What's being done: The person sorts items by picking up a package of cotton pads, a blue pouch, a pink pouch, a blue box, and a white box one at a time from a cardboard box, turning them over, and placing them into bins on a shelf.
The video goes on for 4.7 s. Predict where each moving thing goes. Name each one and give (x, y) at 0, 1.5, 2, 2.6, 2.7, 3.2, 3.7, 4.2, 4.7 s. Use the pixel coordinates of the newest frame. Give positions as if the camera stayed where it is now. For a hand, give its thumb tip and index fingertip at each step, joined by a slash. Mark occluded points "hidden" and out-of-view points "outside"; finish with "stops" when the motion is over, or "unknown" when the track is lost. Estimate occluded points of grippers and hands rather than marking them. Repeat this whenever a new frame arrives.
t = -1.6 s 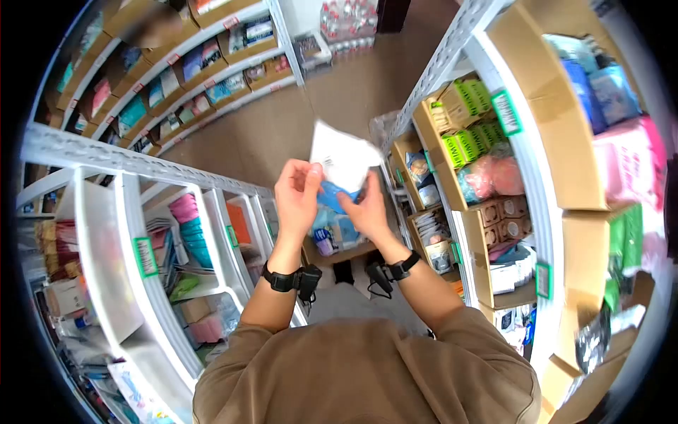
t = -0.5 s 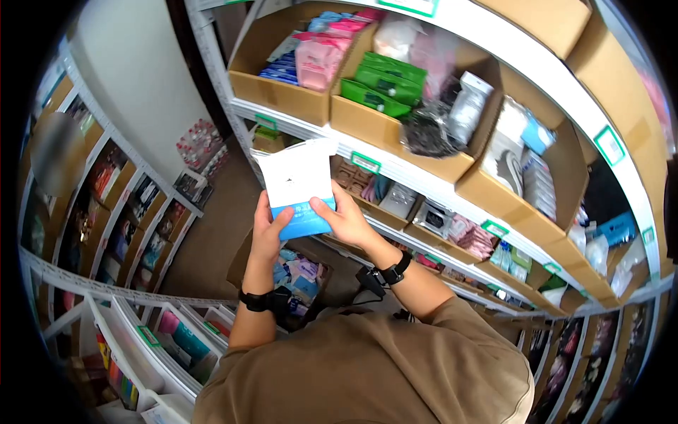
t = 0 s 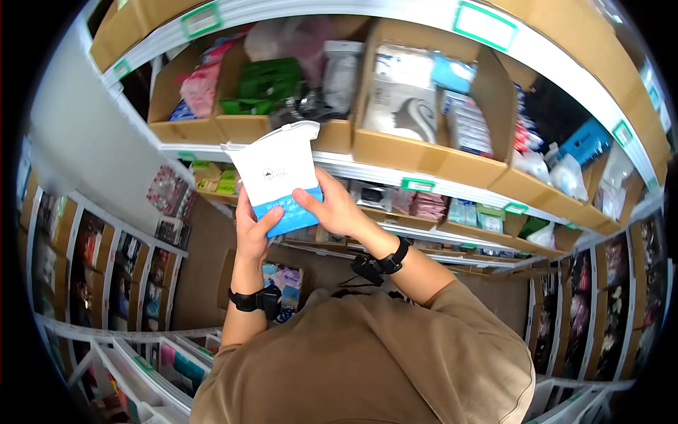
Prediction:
white and blue cotton pad package: (279, 180) (526, 192) (562, 196) (621, 207) (620, 193) (599, 167) (595, 167) (607, 163) (598, 170)
left hand: (279, 206)/(263, 173) (505, 219)/(508, 193) (556, 224)/(549, 190) (614, 225)/(614, 201) (614, 210)/(610, 190) (606, 209)/(599, 198) (606, 209)/(599, 201) (608, 209)/(606, 198) (608, 213)/(604, 202)
right hand: (295, 191)/(297, 167) (538, 211)/(541, 196) (580, 215)/(575, 198) (631, 217)/(635, 191) (629, 203)/(631, 180) (605, 170)/(606, 152) (602, 170)/(604, 152) (611, 194)/(613, 173) (605, 162)/(602, 151)

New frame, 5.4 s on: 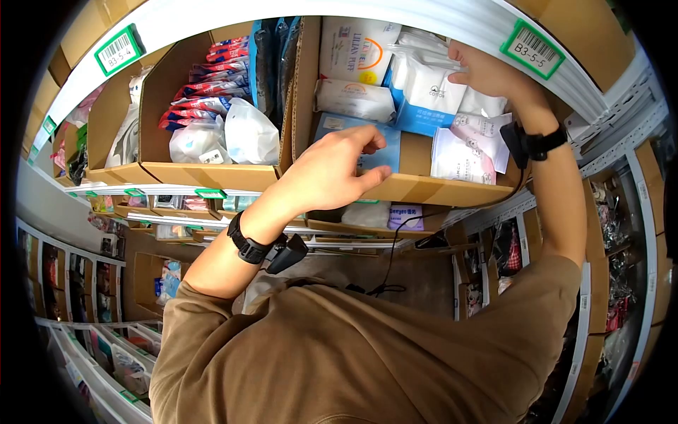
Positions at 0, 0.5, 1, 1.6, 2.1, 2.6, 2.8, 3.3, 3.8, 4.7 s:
white and blue cotton pad package: (430, 94) (384, 89) stops
flat light blue pouches: hidden hidden (172, 285) (172, 285) (172, 285) (172, 285) (172, 285) (176, 284) (172, 284) (72, 260)
left hand: (386, 166)/(377, 144) (234, 247)/(241, 236) (113, 261)/(119, 253) (135, 290)/(139, 291) (158, 297)/(161, 300) (170, 287)/(170, 286) (180, 287)/(181, 286) (171, 285)/(170, 285) (165, 285)/(165, 288) (69, 269)/(67, 269)
right hand: (454, 72)/(459, 57) (230, 256)/(228, 206) (105, 268)/(104, 262) (113, 257)/(115, 258) (146, 262)/(149, 262) (166, 262)/(167, 253) (174, 262)/(175, 257) (175, 262)/(174, 258) (175, 264)/(172, 260) (75, 230)/(73, 228)

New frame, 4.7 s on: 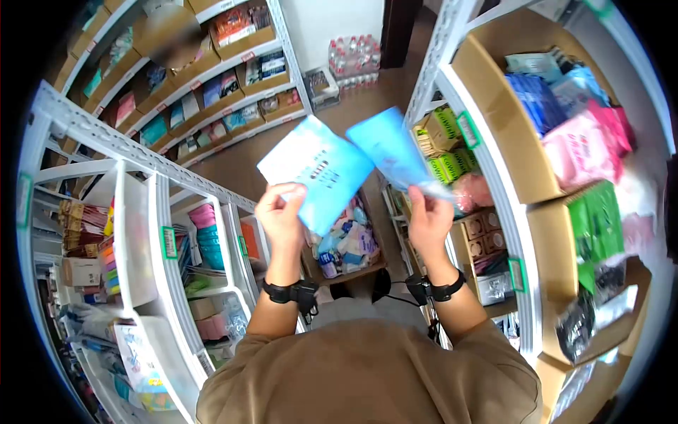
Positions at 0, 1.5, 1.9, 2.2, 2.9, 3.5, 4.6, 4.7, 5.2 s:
flat light blue pouches: (323, 173) (501, 220) (465, 225) (485, 252) (524, 362) outside outside outside outside
left hand: (303, 189)/(297, 183) (380, 267)/(411, 186) (429, 251)/(420, 192) (456, 258)/(466, 203) (510, 372)/(538, 333) outside outside outside outside
right hand: (411, 190)/(412, 180) (526, 289)/(531, 255) (478, 285)/(511, 267) (508, 310)/(527, 297) (515, 414)/(524, 410) outside outside outside outside

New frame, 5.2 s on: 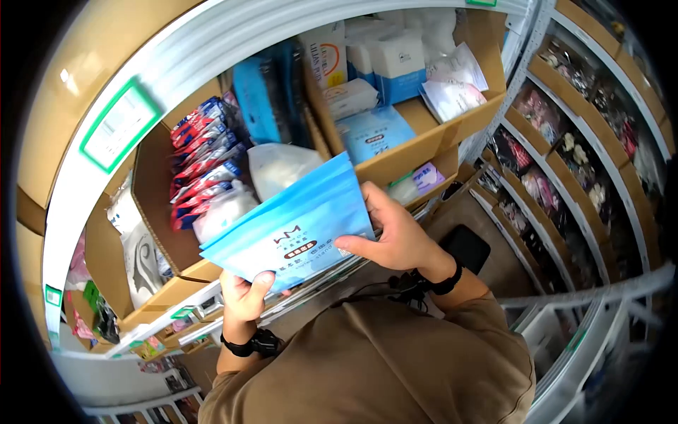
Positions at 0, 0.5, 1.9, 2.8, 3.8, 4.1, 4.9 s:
flat light blue pouches: (293, 228) (415, 161) (383, 71) (359, 130) hidden hidden hidden
left hand: (267, 270)/(267, 242) (387, 199)/(369, 177) (384, 152)/(377, 141) (413, 165)/(405, 146) (210, 392)/(209, 390) (226, 399)/(227, 399) (256, 393)/(259, 396)
right hand: (340, 239)/(343, 210) (448, 172)/(433, 140) (400, 44)/(396, 31) (398, 135)/(393, 120) (225, 411)/(221, 410) (221, 400)/(221, 398) (247, 360)/(244, 357)

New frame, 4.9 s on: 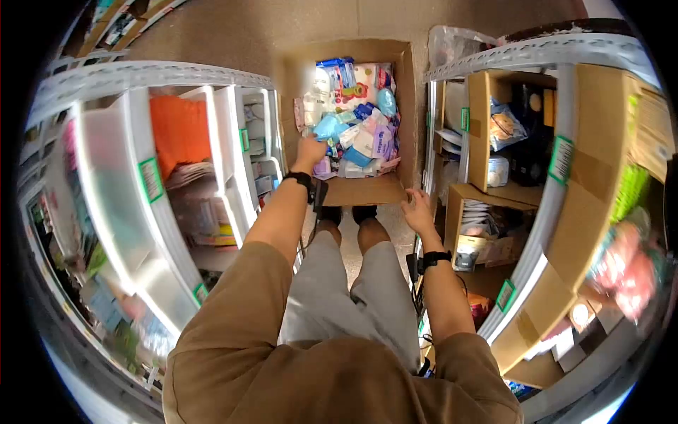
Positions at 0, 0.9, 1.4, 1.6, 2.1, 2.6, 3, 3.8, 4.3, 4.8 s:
pink pouch with heart pattern: (299, 112) (306, 102) (606, 274) hidden hidden hidden hidden outside outside outside
left hand: (325, 138)/(315, 132) (309, 112)/(308, 113) (475, 213)/(518, 108) unknown
right hand: (403, 200)/(409, 187) (406, 193)/(406, 189) (526, 294)/(544, 239) unknown

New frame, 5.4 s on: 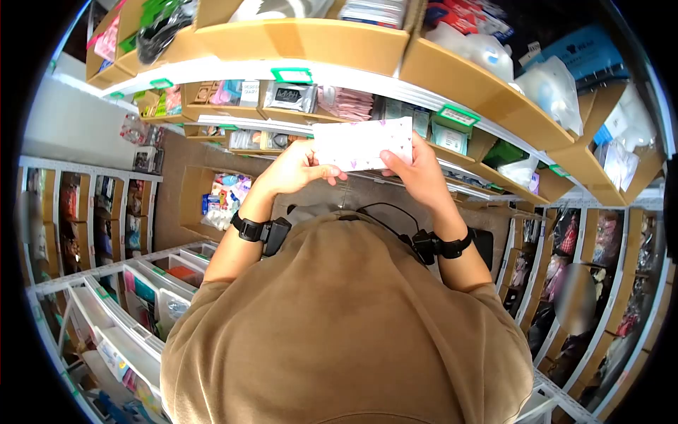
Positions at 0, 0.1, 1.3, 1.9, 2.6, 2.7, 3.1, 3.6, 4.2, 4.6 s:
pink pouch with heart pattern: (362, 145) (350, 143) (321, 92) (311, 91) (316, 96) (315, 96) hidden hidden hidden hidden
left hand: (337, 168)/(346, 157) (326, 167)/(334, 156) (209, 155)/(215, 150) (286, 130)/(293, 117) (299, 110)/(283, 99) (296, 108)/(280, 97) (285, 127)/(270, 113) (208, 212)/(211, 215) (221, 214)/(223, 217) (243, 199)/(240, 202)
right hand: (384, 149)/(385, 133) (370, 146)/(372, 130) (328, 77)/(333, 71) (311, 69)/(314, 65) (313, 72)/(315, 67) (313, 77)/(314, 72) (288, 112)/(286, 98) (207, 170)/(207, 160) (234, 183)/(238, 178) (243, 178)/(252, 178)

